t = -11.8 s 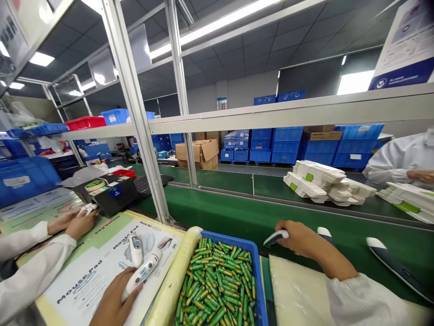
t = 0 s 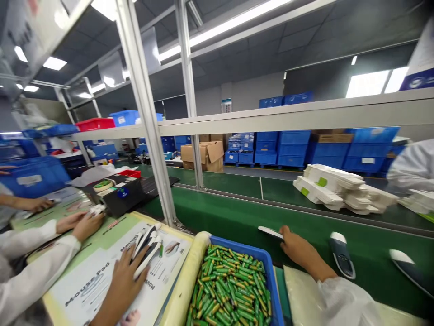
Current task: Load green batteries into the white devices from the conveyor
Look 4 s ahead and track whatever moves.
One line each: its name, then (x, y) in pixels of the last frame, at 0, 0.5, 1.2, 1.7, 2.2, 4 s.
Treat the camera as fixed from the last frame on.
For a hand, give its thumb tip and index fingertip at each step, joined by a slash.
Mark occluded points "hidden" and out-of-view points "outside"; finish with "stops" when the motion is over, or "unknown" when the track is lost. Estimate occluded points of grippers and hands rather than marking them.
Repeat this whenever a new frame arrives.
bunch of white thermometers: (146, 249) (139, 249) (128, 244) stops
white and navy thermometer: (271, 233) (235, 226) (147, 253) stops
white and navy thermometer: (341, 255) (341, 255) (288, 241) (158, 259) (169, 283) (204, 307)
left hand: (143, 265)/(146, 248) (159, 253)/(169, 239) (187, 246)/(187, 237) (151, 266)/(151, 257) (151, 277)/(157, 266) (174, 274)/(180, 260)
right hand: (283, 242)/(277, 233) (242, 241)/(239, 229) (282, 230)/(285, 226) (275, 220)/(272, 216) (209, 290)/(200, 252) (218, 320)/(200, 285)

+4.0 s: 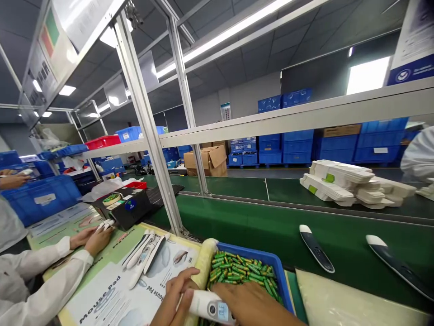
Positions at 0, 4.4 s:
left hand: (184, 279)/(190, 265) outside/(202, 298)
right hand: (230, 324)/(211, 290) (234, 311)/(219, 279)

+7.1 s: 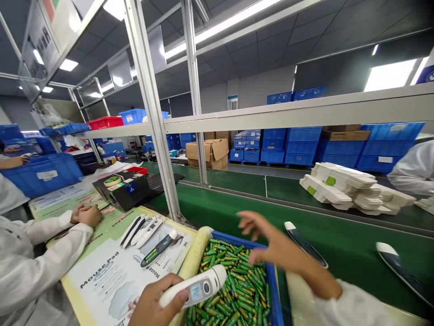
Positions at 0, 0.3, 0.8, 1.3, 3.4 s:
white and navy thermometer: (195, 289) (211, 260) (270, 212) (283, 236) (298, 242)
white and navy thermometer: (159, 249) (159, 249) (158, 249) (173, 252) hidden
left hand: (188, 285)/(186, 294) (170, 273)/(172, 258) (155, 258)/(153, 251) (158, 262)/(160, 254) (163, 249)/(159, 235)
right hand: (244, 259)/(239, 221) (224, 274)/(211, 255) (281, 206)/(280, 210) (279, 221)/(284, 219) (239, 246)/(233, 228)

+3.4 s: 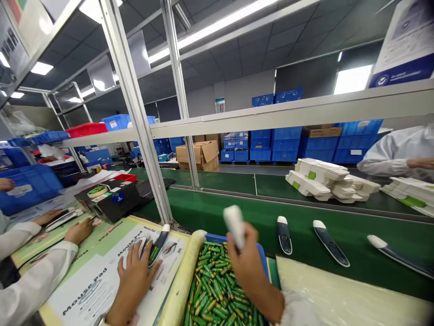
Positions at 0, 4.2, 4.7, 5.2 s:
white and navy thermometer: hidden (267, 220) (279, 237) (291, 226)
right hand: (232, 246)/(224, 229) (268, 215)/(273, 218) (275, 220)/(281, 215) (249, 242)/(242, 220)

